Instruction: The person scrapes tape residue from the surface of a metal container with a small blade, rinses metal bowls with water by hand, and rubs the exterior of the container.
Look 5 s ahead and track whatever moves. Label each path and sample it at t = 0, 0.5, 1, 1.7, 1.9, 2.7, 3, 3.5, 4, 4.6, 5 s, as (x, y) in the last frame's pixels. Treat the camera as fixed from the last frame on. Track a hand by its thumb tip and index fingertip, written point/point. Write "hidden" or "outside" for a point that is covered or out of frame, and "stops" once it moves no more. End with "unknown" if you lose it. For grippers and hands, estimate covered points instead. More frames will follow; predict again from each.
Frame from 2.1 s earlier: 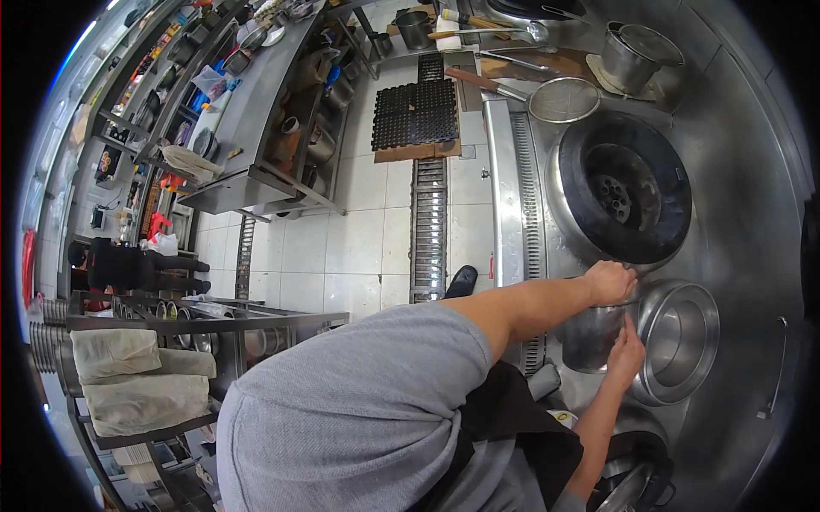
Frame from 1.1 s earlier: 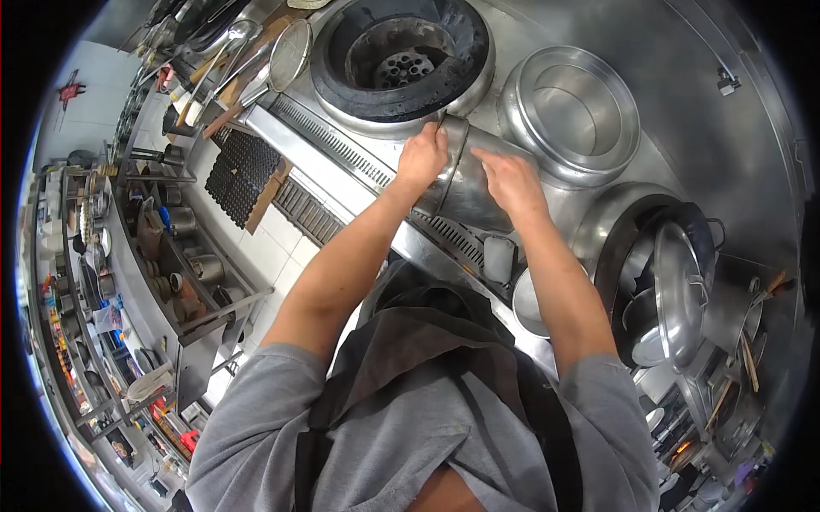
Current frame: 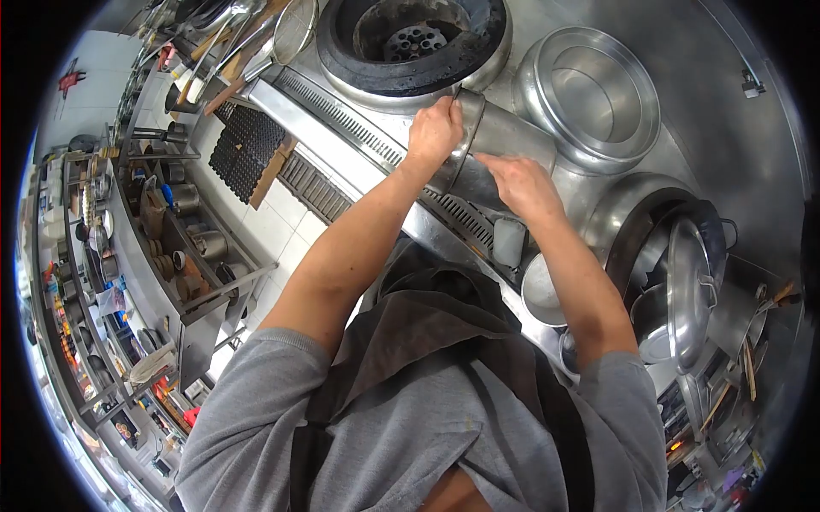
right hand: (495, 167)/(482, 155) (503, 158)/(484, 142) (501, 175)/(479, 159) (507, 154)/(485, 136) (495, 178)/(475, 163) (504, 155)/(490, 139) (495, 164)/(482, 151) (500, 167)/(477, 152) (507, 157)/(484, 139) (512, 139)/(492, 122) (502, 169)/(477, 153)

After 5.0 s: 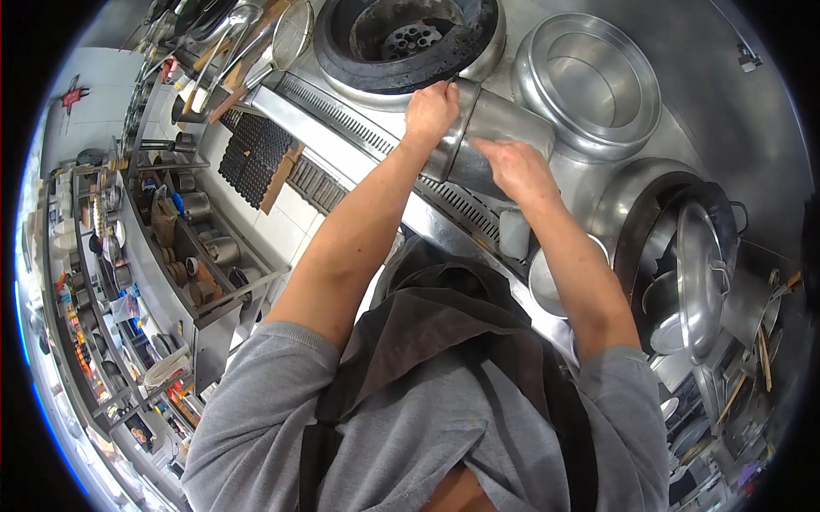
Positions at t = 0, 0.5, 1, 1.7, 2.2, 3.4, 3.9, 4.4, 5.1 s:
cylindrical stainless steel container: (488, 141) (488, 141) (489, 140) (491, 134) (492, 128) (472, 132) (482, 131) (491, 126) (493, 124)
left hand: (453, 84)/(447, 92) (453, 84)/(449, 91) (453, 83)/(449, 91) (461, 74)/(454, 83) (495, 49)/(483, 47) (432, 116)/(425, 122) (438, 108)/(431, 114) (458, 83)/(452, 91) (465, 76)/(460, 83)
right hand: (499, 158)/(474, 143) (501, 160)/(476, 142) (491, 159)/(472, 145) (489, 190)/(473, 172) (504, 220)/(500, 203) (471, 146)/(463, 131) (473, 160)/(458, 137) (471, 156)/(459, 140) (492, 140)/(478, 117)

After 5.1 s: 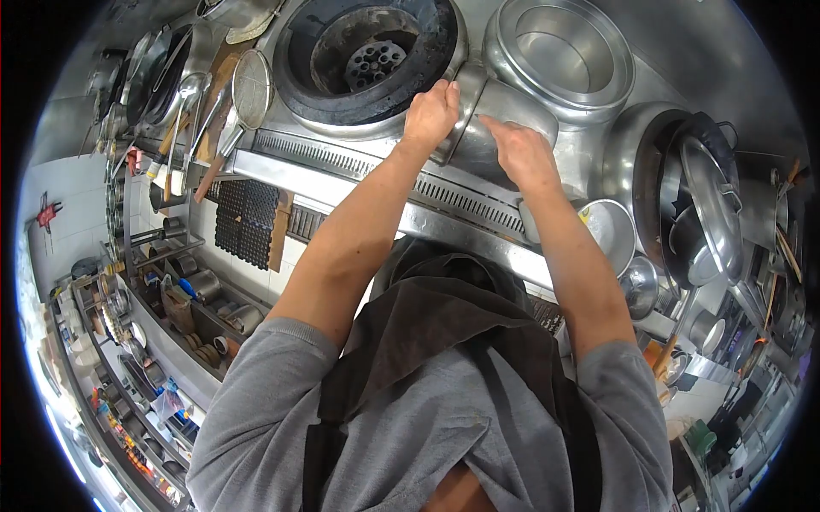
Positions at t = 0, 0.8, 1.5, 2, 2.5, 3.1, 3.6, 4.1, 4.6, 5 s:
cylindrical stainless steel container: (495, 124) (495, 125) (495, 124) (494, 125) (490, 141) (495, 135) (500, 138) (501, 134) (500, 133) (505, 137)
left hand: (455, 84)/(449, 92) (455, 84)/(449, 92) (455, 83)/(449, 91) (455, 84)/(449, 91) (462, 79)/(452, 90) (460, 91)/(453, 97) (468, 80)/(461, 90) (470, 71)/(462, 78) (477, 64)/(462, 68) (459, 112)/(451, 127)
right hand: (503, 142)/(482, 122) (501, 148)/(476, 130) (499, 143)/(480, 129) (496, 147)/(477, 131) (505, 153)/(489, 138) (494, 157)/(476, 145) (510, 164)/(488, 146) (512, 156)/(492, 137) (512, 172)/(493, 152) (512, 143)/(497, 127)

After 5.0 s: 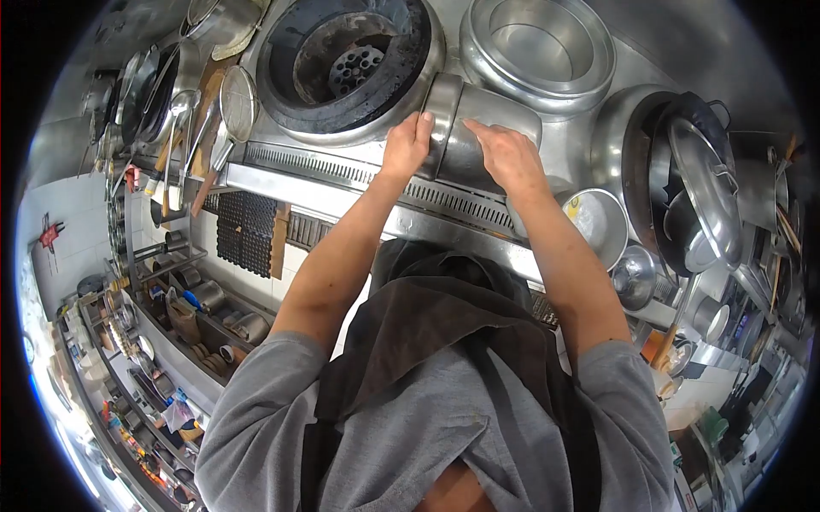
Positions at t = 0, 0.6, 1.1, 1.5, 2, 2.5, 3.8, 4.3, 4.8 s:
left hand: (430, 113)/(426, 128) (436, 76)/(430, 89) stops

